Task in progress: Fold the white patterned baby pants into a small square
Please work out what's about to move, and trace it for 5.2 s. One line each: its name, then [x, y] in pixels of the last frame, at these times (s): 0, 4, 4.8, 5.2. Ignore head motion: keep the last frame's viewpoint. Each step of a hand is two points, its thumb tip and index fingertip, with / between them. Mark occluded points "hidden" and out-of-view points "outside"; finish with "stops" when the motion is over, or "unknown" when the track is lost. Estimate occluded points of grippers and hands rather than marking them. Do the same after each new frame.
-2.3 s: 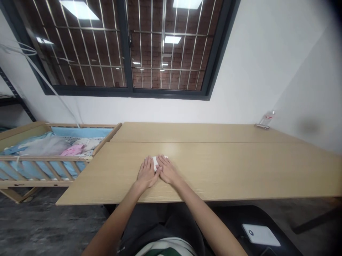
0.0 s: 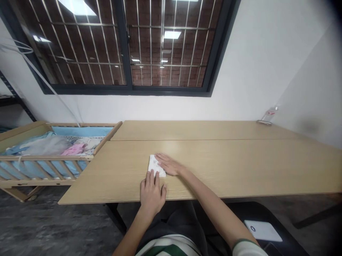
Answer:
white patterned baby pants: [157, 166] hidden [107, 184] [153, 172]

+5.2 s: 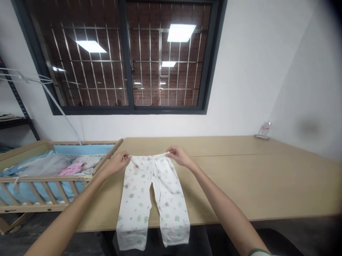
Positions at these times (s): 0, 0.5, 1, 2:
white patterned baby pants: [152, 192] [160, 189] [161, 190] [159, 188]
left hand: [130, 156]/[128, 159] [146, 163]/[143, 161] [148, 160]/[146, 158] [197, 214]/[197, 219]
right hand: [167, 153]/[166, 153] [172, 162]/[170, 162] [173, 159]/[172, 160] [171, 161]/[172, 159]

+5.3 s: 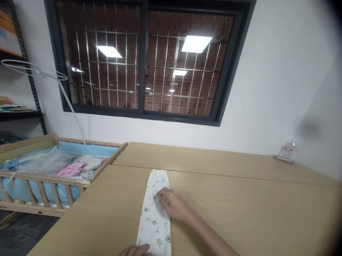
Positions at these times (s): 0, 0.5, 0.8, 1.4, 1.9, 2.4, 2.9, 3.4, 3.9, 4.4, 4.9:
white patterned baby pants: [156, 212] [159, 211] [160, 211] [164, 210] [166, 207] [160, 209] [160, 209] [162, 211] [162, 204] [161, 196] [161, 198]

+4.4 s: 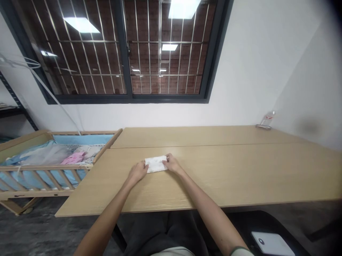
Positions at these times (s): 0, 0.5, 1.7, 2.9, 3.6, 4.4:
left hand: [148, 164]/[146, 168] [158, 166]/[155, 155] [152, 169]/[153, 161] [151, 170]/[150, 165] [164, 187]/[155, 176] [164, 188]/[156, 176]
right hand: [163, 160]/[164, 157] [156, 164]/[154, 154] [163, 169]/[159, 156] [162, 161]/[164, 158] [152, 174]/[146, 167] [155, 165]/[153, 157]

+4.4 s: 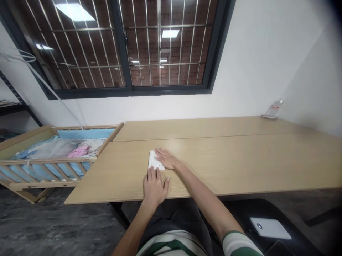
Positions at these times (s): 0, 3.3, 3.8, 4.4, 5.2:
white patterned baby pants: [155, 161] [102, 232] [80, 227] [147, 173] [161, 177]
right hand: [157, 157]/[155, 150] [112, 248]/[117, 226] [114, 220]/[108, 214] [172, 143]/[169, 139] [173, 155]/[169, 153]

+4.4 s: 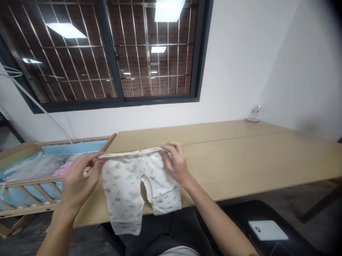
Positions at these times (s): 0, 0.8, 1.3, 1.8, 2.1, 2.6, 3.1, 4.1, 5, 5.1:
white patterned baby pants: [139, 185] [155, 187] [156, 182] [154, 180] [153, 179] [149, 179] [139, 180] [132, 181] stops
left hand: [103, 160]/[103, 153] [144, 170]/[142, 163] [146, 162]/[143, 157] [177, 184]/[171, 177] [192, 207]/[188, 201] [180, 198]/[178, 204] [145, 198]/[143, 210] [142, 220]/[137, 206] [146, 227]/[140, 207] [147, 227]/[140, 206]
right hand: [163, 152]/[160, 148] [167, 163]/[163, 161] [166, 157]/[163, 154] unknown

